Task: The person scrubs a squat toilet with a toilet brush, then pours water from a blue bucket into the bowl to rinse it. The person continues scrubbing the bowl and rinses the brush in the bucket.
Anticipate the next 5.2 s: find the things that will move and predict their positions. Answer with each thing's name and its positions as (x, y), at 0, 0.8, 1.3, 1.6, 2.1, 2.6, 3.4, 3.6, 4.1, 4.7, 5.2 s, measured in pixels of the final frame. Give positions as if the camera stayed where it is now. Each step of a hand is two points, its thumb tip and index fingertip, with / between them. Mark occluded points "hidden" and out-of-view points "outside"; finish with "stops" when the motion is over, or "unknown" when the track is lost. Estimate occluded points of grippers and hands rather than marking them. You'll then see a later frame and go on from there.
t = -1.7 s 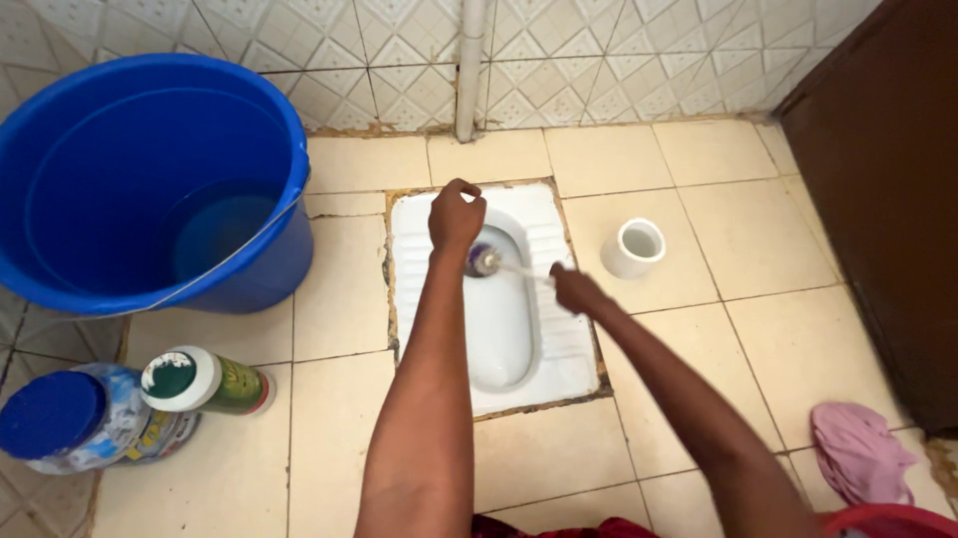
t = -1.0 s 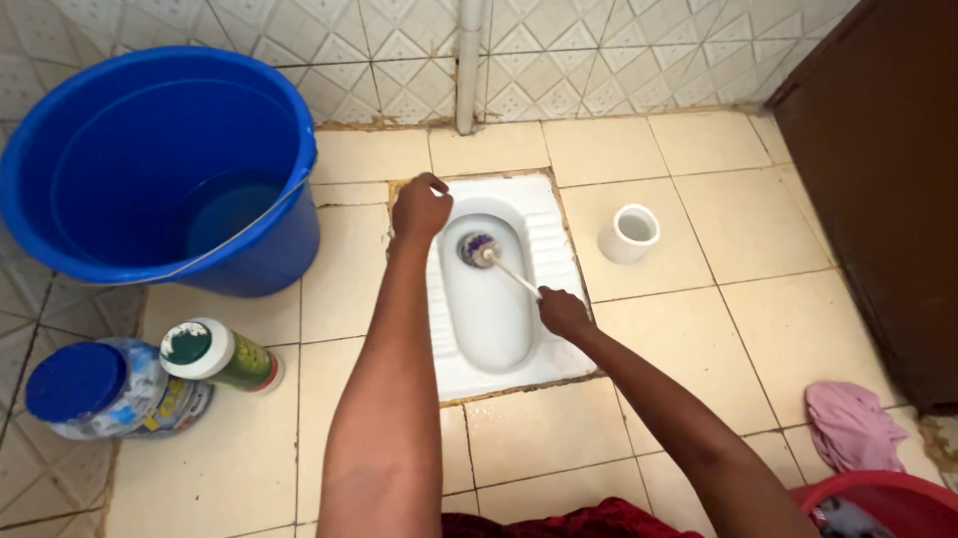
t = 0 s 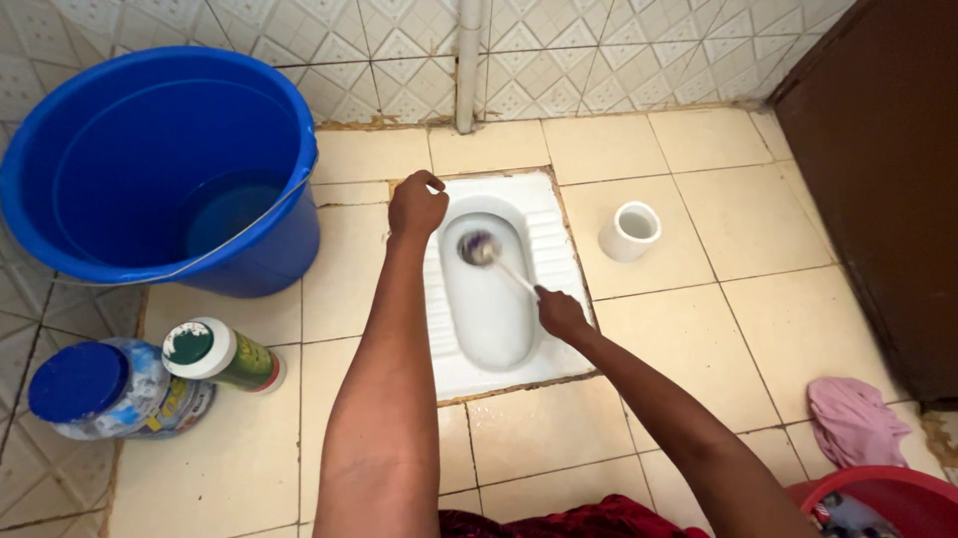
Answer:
white toilet brush with purple bristles: (507, 269) (505, 274) (503, 272) (508, 277) (506, 275) (509, 264) (505, 276) (515, 274) (534, 324) (536, 341) (534, 341)
left hand: (439, 197)/(439, 188) (441, 197)/(441, 187) (437, 196)/(438, 186) (433, 196)/(435, 186) (466, 212)/(465, 199) (465, 217)/(462, 204) (463, 217)/(462, 203) stops
right hand: (538, 301)/(535, 284) (534, 303)/(533, 287) (534, 305)/(535, 296) (541, 308)/(552, 307) (537, 314)/(534, 288) (539, 312)/(536, 289) (541, 323)/(536, 301) (551, 322)/(548, 300) (588, 365)/(586, 349) (598, 397)/(592, 375) (581, 397)/(589, 362)

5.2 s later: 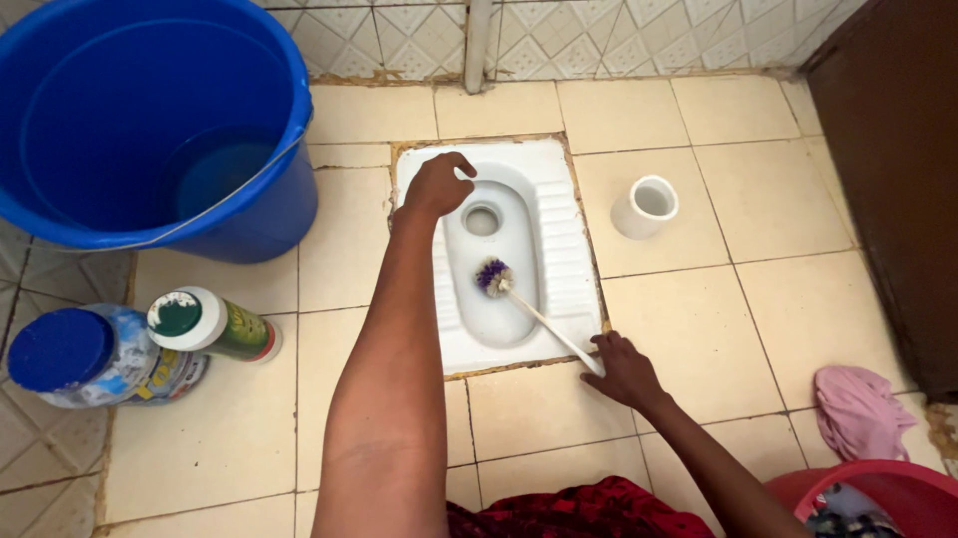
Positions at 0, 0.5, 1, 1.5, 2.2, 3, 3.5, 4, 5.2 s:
white toilet brush with purple bristles: (539, 317) (474, 254) stops
blue plastic bucket: (156, 127) (156, 127) (156, 127) (156, 127) (138, 123) (271, 72) (311, 89) (313, 91) (324, 91)
left hand: (465, 187)/(470, 174) (469, 176)/(472, 170) (448, 155)/(446, 142) (245, 142)/(299, 199) (184, 196)/(138, 220) (166, 111)/(123, 68) (198, 75)/(172, 31) (177, 43)/(169, 7) (185, 19)/outside
right hand: (585, 376)/(595, 341) (546, 305)/(544, 266) (479, 202)/(467, 157) (369, 161)/(354, 96) (273, 173)/(245, 143) (287, 197)/(271, 172) (276, 200)/(266, 158) (299, 181)/(312, 184) (497, 87)/(506, 93)

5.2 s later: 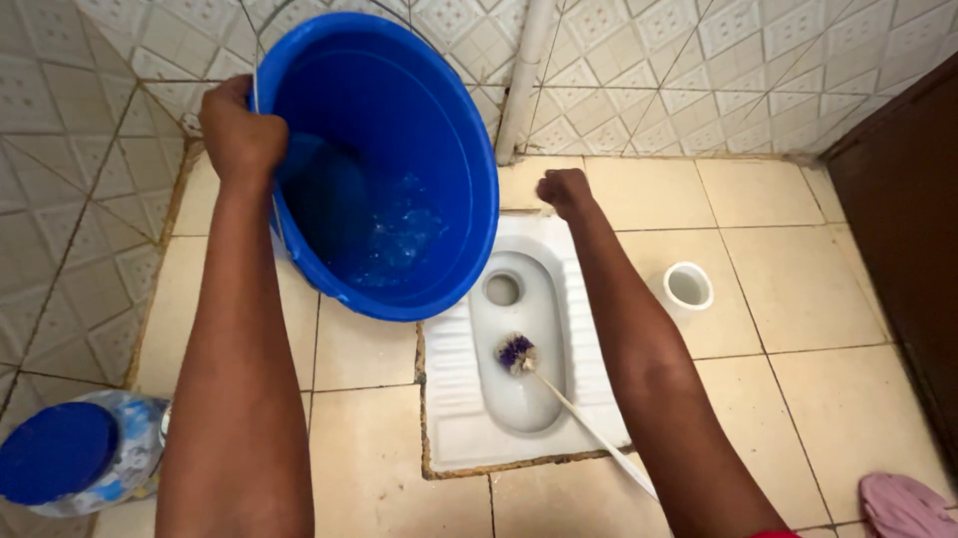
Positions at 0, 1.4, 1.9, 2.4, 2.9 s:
blue plastic bucket: (374, 169) (392, 170) (398, 170) (396, 178) (389, 173)
left hand: (262, 115)/(262, 79) (303, 111)/(288, 76) (332, 99)/(310, 73) (335, 102)/(314, 79) (305, 96)/(279, 86)
right hand: (544, 169)/(553, 176) (577, 228)/(575, 232) (582, 280)/(582, 280) (395, 225)/(404, 234) (422, 287)/(424, 308)

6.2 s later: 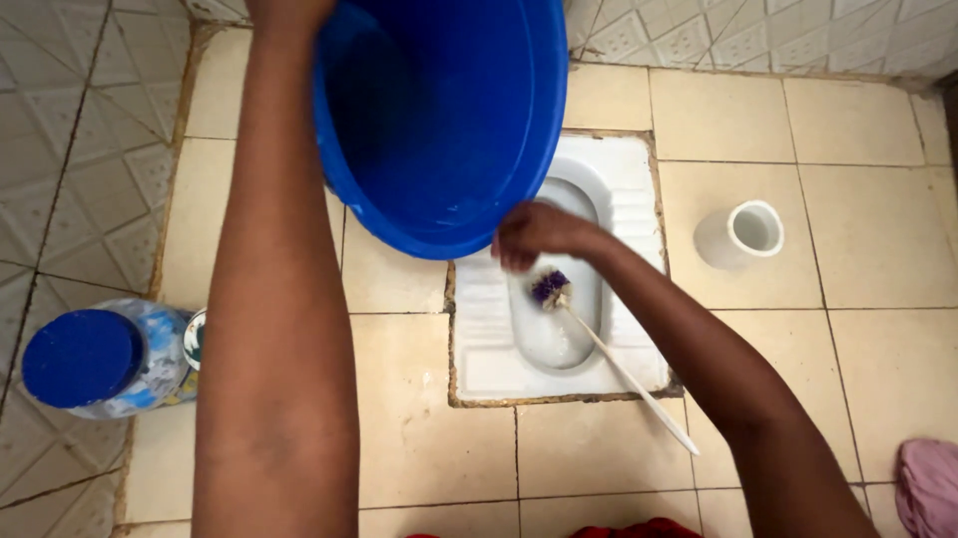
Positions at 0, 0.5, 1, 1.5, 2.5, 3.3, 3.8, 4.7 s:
blue plastic bucket: hidden (423, 84) (417, 62) (416, 57) (413, 57) (420, 63) (419, 46) (431, 57)
right hand: (501, 242)/(503, 254) (429, 149)/(421, 158) (561, 108)/(557, 109) (554, 140)/(538, 146) (502, 94)/(505, 102) (584, 82)/(571, 88) (440, 117)/(434, 122) (478, 113)/(479, 115)

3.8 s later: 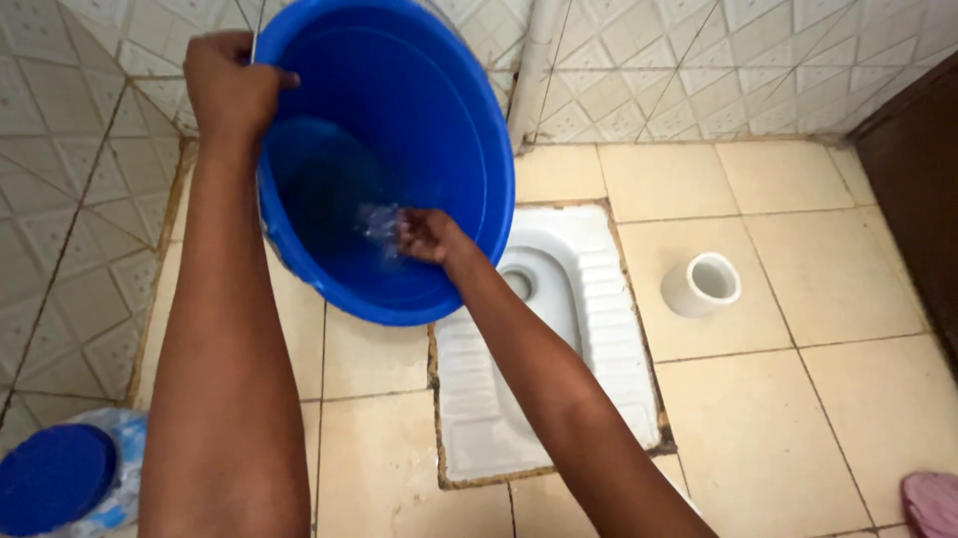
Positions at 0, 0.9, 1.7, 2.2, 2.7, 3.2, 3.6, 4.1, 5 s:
blue plastic bucket: (383, 158) (395, 165) (405, 171) (408, 177) (395, 177) (384, 170) (392, 174) (405, 178) (398, 179)
left hand: (293, 83)/(278, 64) (309, 92)/(296, 62) (333, 89)/(316, 58) (338, 95)/(325, 63) (318, 105)/(307, 75) (303, 107)/(292, 80) (316, 108)/(307, 78) (334, 107)/(322, 79) (324, 109)/(315, 73)
right hand: (412, 209)/(407, 215) (444, 204)/(446, 204) (543, 199)/(540, 201) (416, 237)/(421, 239) (549, 198)/(557, 205) (606, 313)/(612, 319) (426, 238)/(428, 246) (474, 211)/(487, 215) (456, 233)/(453, 233)

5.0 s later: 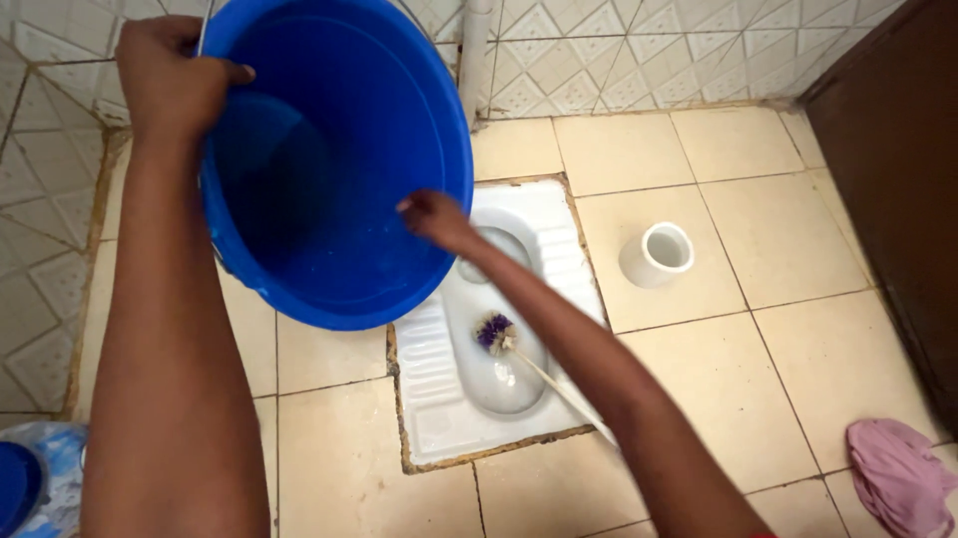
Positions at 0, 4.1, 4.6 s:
right hand: (410, 212)/(407, 212) (367, 215)/(370, 227) (391, 308)/(398, 325)

